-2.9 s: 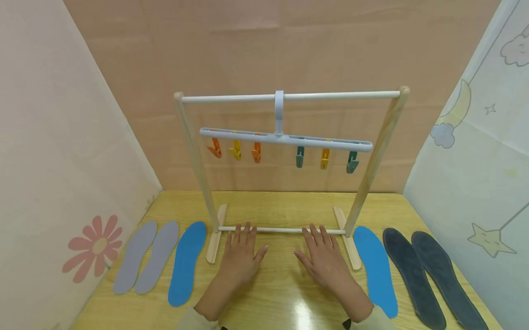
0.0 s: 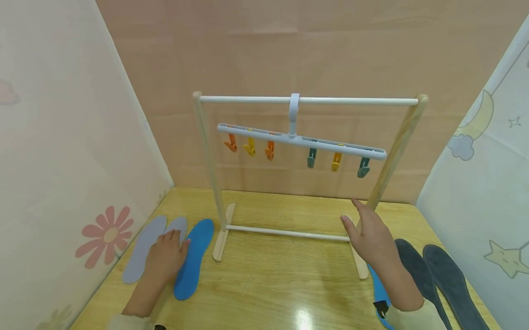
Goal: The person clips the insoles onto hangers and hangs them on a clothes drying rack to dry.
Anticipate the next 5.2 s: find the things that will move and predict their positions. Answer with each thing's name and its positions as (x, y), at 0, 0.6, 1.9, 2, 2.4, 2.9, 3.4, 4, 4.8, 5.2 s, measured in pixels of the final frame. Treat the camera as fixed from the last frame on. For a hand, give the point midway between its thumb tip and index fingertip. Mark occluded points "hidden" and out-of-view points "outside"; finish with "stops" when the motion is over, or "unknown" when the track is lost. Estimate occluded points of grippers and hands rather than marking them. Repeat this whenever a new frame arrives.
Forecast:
light gray insole: (143, 247) (143, 247) (147, 238) (146, 238) (146, 237) (146, 237) (147, 238) (148, 237) (146, 234) (153, 233)
left hand: (184, 240) (170, 241) (145, 242) (144, 243) (140, 248) (141, 250) (140, 248) (140, 241) (138, 241) (145, 239)
right hand: (354, 210) (368, 190) (369, 165) (368, 163) (369, 162) (368, 163) (368, 162) (370, 159) stops

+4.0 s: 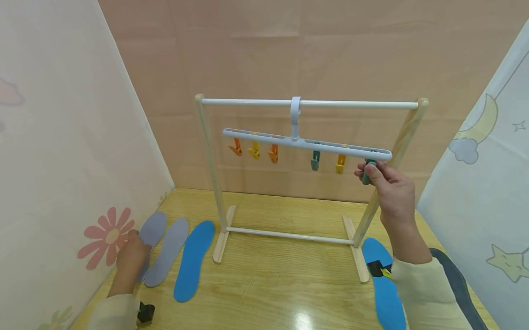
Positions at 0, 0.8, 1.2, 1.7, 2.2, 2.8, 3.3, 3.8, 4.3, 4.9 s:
light gray insole: (150, 238) (148, 236) (155, 235) (165, 235) (173, 234) (182, 233) (192, 232) (208, 231) (221, 232) (235, 233)
left hand: (140, 242) (139, 243) (146, 240) (159, 238) (169, 236) (180, 235) (192, 234) (207, 233) (221, 234) (236, 234)

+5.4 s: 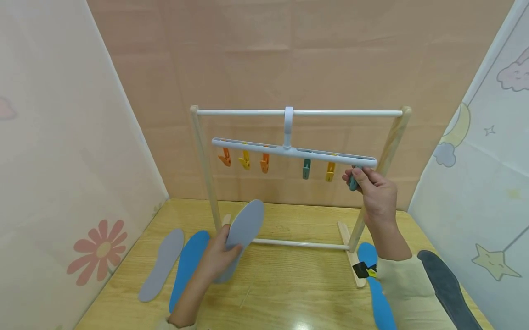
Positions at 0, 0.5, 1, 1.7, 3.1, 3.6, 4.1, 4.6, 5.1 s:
light gray insole: (241, 238) (251, 235) (261, 234) (271, 234) (298, 234) (307, 233) (316, 232) (323, 230) (330, 227)
left hand: (242, 243) (252, 239) (262, 238) (273, 238) (301, 236) (310, 237) (319, 235) (327, 233) (334, 229)

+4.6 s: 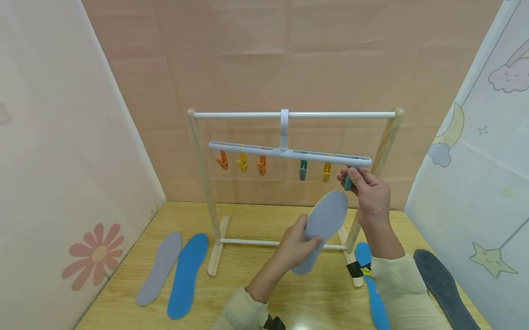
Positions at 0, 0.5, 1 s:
light gray insole: (321, 231) (327, 227) (331, 225)
left hand: (324, 234) (331, 230) (334, 227)

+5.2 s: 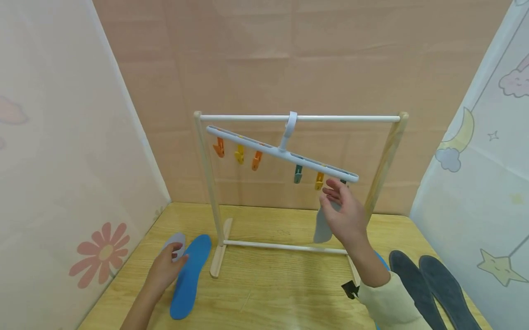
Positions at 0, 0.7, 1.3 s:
light gray insole: (174, 247) (171, 254) (170, 257)
left hand: (185, 253) (169, 259) (166, 266)
right hand: (330, 189) (326, 181) (323, 178)

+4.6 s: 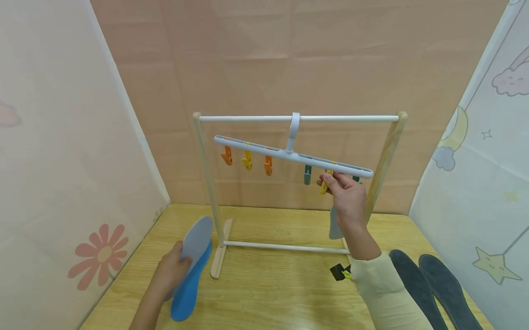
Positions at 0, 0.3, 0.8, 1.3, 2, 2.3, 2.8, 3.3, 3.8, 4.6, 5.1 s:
light gray insole: (193, 253) (201, 253) (214, 248) (224, 246) (234, 245) (239, 245) (248, 244) (257, 241) (266, 239) (274, 237) (281, 236)
left hand: (187, 254) (196, 254) (210, 248) (221, 247) (234, 245) (239, 248) (248, 248) (257, 243) (265, 242) (275, 240) (282, 238)

